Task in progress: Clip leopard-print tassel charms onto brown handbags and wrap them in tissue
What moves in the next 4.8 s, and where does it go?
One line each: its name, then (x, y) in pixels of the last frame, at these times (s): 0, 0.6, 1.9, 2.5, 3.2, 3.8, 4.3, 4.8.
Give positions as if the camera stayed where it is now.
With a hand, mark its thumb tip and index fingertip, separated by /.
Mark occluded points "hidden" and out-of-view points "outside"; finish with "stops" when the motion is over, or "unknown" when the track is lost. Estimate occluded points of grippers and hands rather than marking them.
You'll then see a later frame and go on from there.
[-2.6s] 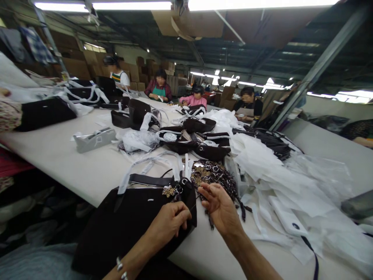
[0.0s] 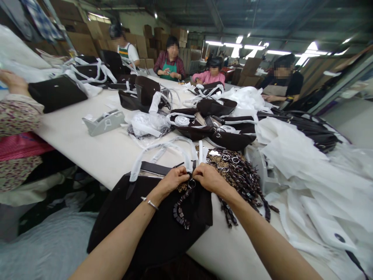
leopard-print tassel charm: (183, 194) (183, 195) (184, 194) (183, 195) (183, 201) (184, 203) (184, 203) (182, 198)
left hand: (193, 177)/(190, 177) (193, 177)/(192, 176) (188, 176)/(189, 174) (186, 176)/(185, 178) (191, 184)/(185, 184) (189, 182)/(186, 184) (187, 181)/(187, 185) (184, 182)/(187, 185)
right hand: (196, 176)/(194, 179) (194, 176)/(192, 179) (195, 173)/(192, 175) (195, 179)/(193, 181) (195, 179)/(192, 181) (194, 178)/(191, 180) (193, 174)/(190, 174) (191, 179)/(190, 173)

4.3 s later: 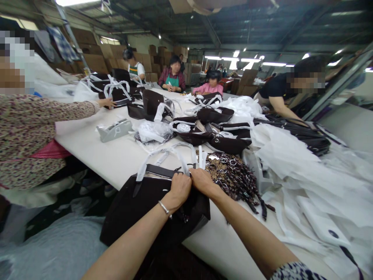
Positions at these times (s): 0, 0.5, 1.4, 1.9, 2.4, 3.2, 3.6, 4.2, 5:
left hand: (188, 180)/(188, 184) (185, 182)/(188, 185) (191, 183)/(193, 183) (194, 182)/(194, 186) (196, 185)/(195, 187) (199, 187)/(195, 185) (193, 180)/(191, 181) (192, 182)/(191, 186) (187, 186)/(191, 185)
right hand: (193, 175)/(190, 175) (192, 179)/(190, 174) (196, 181)/(193, 174) (193, 179)/(196, 179) (194, 179)/(196, 178) (192, 178)/(194, 177) (198, 182)/(192, 173) (194, 182)/(192, 183) (198, 182)/(196, 183)

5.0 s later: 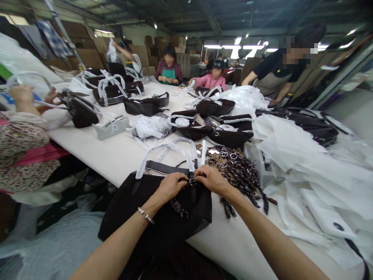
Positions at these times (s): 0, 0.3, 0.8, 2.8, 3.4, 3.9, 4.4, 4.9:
dark brown handbag with wrapped handles: (156, 209) (156, 210) (156, 211) (156, 212) (155, 198) stops
leopard-print tassel charm: (181, 194) (181, 193) (182, 190) (181, 186) (185, 186) (184, 187) (183, 190) (181, 185)
left hand: (186, 182)/(190, 181) (185, 180)/(190, 180) (186, 178)/(189, 178) (189, 177)/(188, 179) (177, 179)/(177, 181) (186, 170)/(184, 172) (187, 167)/(185, 170) (187, 175)/(189, 178)
right hand: (197, 178)/(195, 179) (195, 173)/(192, 176) (193, 172)/(190, 175) (192, 174)/(191, 176) (195, 174)/(195, 170) (196, 180)/(191, 180) stops

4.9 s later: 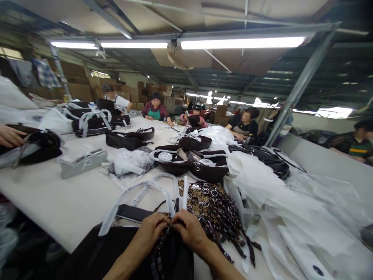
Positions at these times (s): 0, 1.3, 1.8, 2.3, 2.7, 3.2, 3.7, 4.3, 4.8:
leopard-print tassel charm: (161, 237) (167, 240) (169, 241) (172, 244) (174, 241) (170, 245) (165, 249) (169, 230) (168, 229)
left hand: (170, 221)/(172, 225) (172, 222)/(171, 227) (173, 223)/(171, 229) (182, 222)/(179, 228) (185, 230)/(182, 233) (182, 226)/(177, 230) (176, 221)/(174, 227) (170, 229)/(170, 232) (168, 233)/(169, 237)
right hand: (178, 226)/(175, 225) (178, 225)/(177, 222) (178, 221)/(175, 228) (185, 222)/(182, 225) (192, 229)/(185, 233) (189, 226)/(187, 227) (178, 221)/(178, 215) (171, 229)/(172, 230) (169, 231)/(170, 233)

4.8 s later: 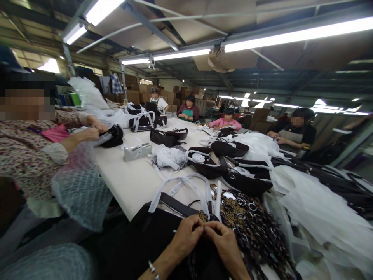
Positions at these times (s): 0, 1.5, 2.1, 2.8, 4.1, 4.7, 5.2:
dark brown handbag with wrapped handles: (164, 241) (165, 256) (163, 268) (172, 269) stops
leopard-print tassel charm: (202, 226) (201, 247) (201, 242) (223, 254) (199, 264) (201, 258) (201, 260)
left hand: (203, 229)/(203, 233) (202, 224)/(203, 220) (195, 234)/(203, 235) (200, 261)/(204, 259) (211, 255)/(205, 254) (209, 250)/(205, 257) (209, 248)/(204, 255)
right hand: (204, 228)/(203, 230) (197, 251)/(205, 263) (193, 242)/(196, 241) (233, 257)/(233, 261) outside (354, 262)/(330, 232) (329, 219)/(323, 210)

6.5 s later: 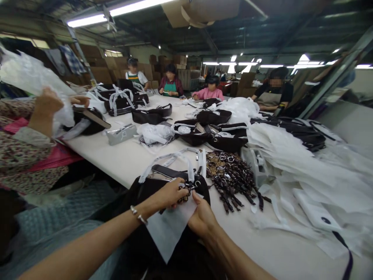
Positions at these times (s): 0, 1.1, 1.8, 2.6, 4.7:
white tissue sheet: (172, 222) (179, 214) (173, 217) (172, 218) (173, 210)
left hand: (187, 190)/(187, 183) (173, 209)/(184, 194) (184, 197)/(183, 197) (182, 198)/(184, 188) (184, 193)/(183, 194)
right hand: (188, 188)/(184, 190) (187, 187)/(185, 189) (183, 194)/(183, 192) (183, 192)/(181, 192) (270, 166)/(270, 169)

